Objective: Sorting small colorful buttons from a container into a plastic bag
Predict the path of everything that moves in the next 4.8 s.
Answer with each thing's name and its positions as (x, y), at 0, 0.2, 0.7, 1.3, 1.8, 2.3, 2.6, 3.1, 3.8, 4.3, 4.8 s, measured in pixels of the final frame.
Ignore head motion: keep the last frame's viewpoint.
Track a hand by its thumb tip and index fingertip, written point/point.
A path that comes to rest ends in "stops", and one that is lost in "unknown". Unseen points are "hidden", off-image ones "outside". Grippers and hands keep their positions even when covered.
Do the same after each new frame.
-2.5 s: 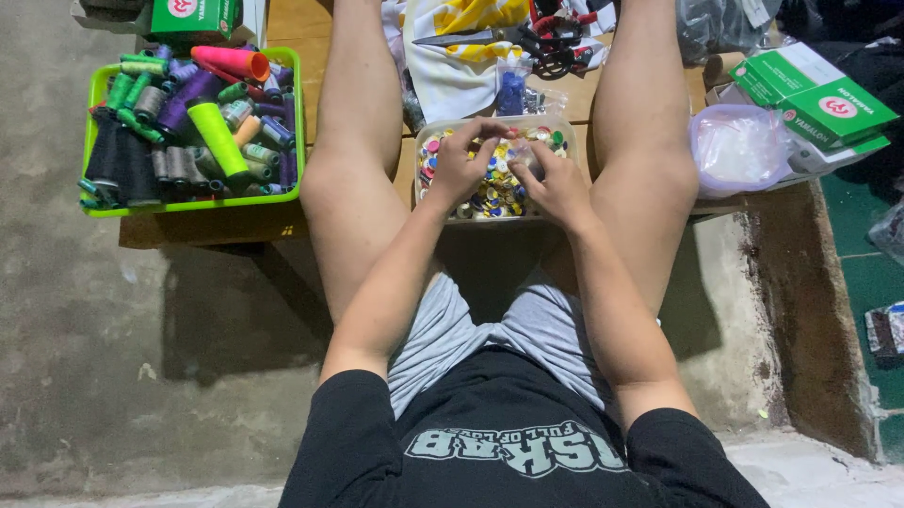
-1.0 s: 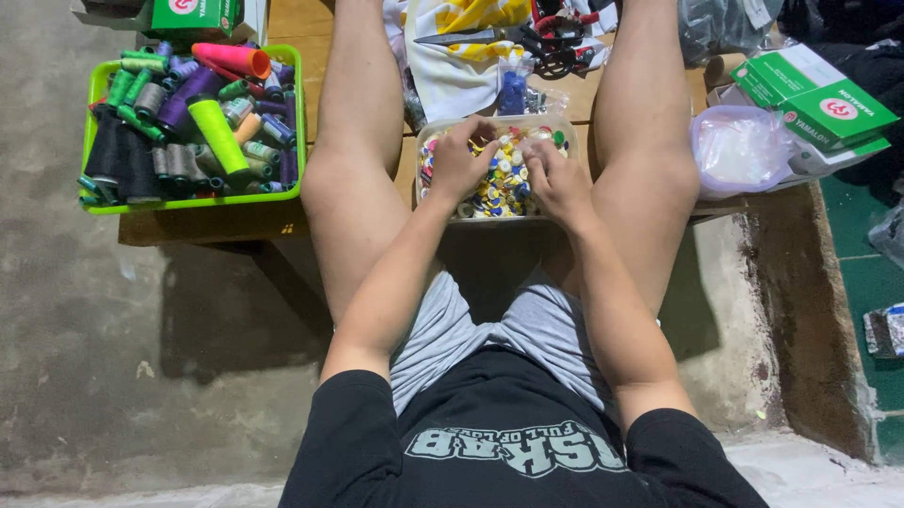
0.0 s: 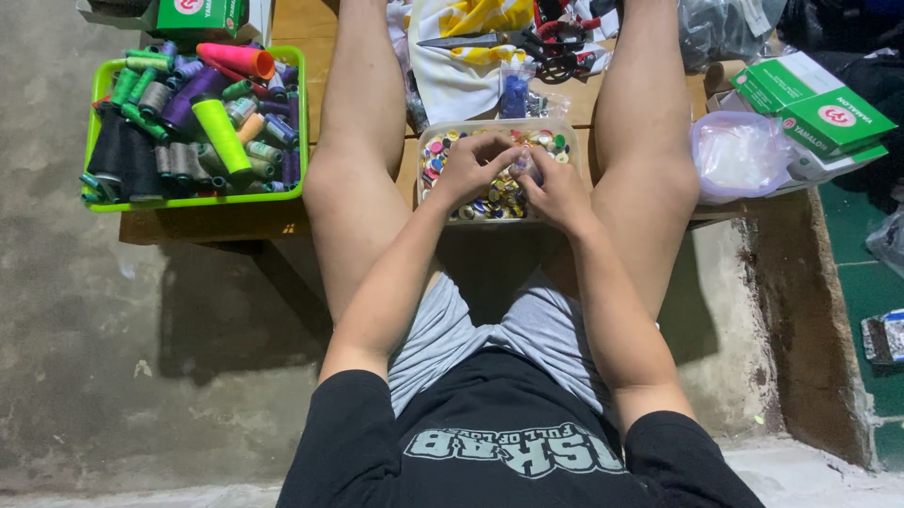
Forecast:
left hand: (520, 147)/(520, 146) (525, 159)/(528, 157) (493, 155)/(484, 147) (501, 179)/(499, 164) (492, 183)/(461, 169) (503, 206)/(481, 173) (510, 200)/(501, 172) (502, 187)/(512, 160) (513, 205)/(494, 159) (513, 197)/(514, 173) (474, 160)/(483, 149)

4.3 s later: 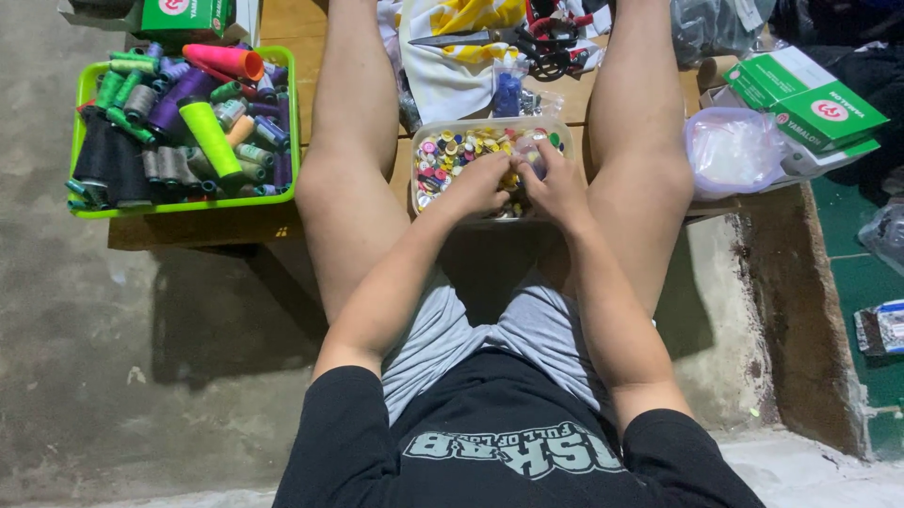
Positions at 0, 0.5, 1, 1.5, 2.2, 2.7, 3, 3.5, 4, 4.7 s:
left hand: (507, 195)/(508, 171) (468, 158)/(477, 147) (496, 170)/(502, 156) (499, 171)/(498, 168) (493, 138)/(497, 129) (506, 148)/(510, 138) (503, 148)/(510, 144) (502, 150)/(508, 144) (501, 144)/(503, 136) (504, 146)/(508, 149)
right hand: (516, 162)/(522, 147) (510, 160)/(521, 150) (512, 155)/(522, 143) (513, 156)/(524, 146) (508, 171)/(518, 148) (504, 174)/(514, 149) (505, 174)/(514, 151) (497, 172)/(509, 150) (506, 161)/(514, 151) (501, 170)/(511, 149)

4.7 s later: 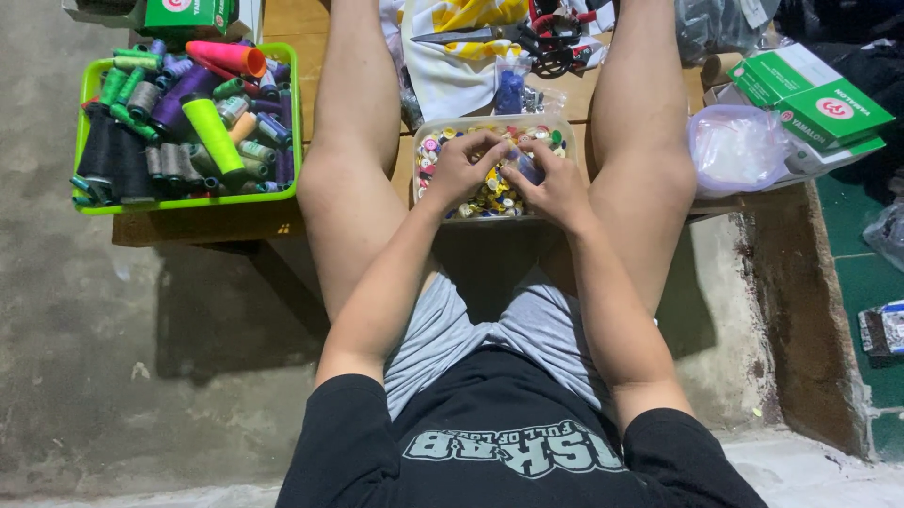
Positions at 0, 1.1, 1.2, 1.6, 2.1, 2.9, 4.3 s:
left hand: (508, 144)/(512, 147) (508, 188)/(506, 177) (506, 183)/(506, 173) (505, 171)/(505, 163) (501, 170)/(503, 161) (495, 156)/(492, 149) (501, 144)/(512, 134)
right hand: (505, 169)/(515, 148) (516, 146)/(528, 138) (515, 148)/(527, 140) (516, 153)/(527, 144) (514, 154)/(525, 145) (514, 156)/(526, 146) (509, 169)/(518, 148)

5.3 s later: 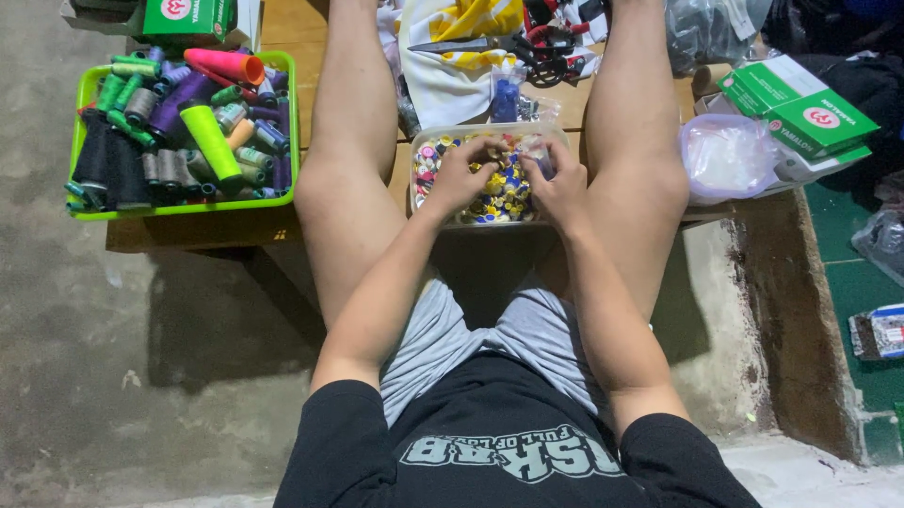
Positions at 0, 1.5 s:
left hand: (497, 165)/(508, 143) (477, 161)/(478, 112)

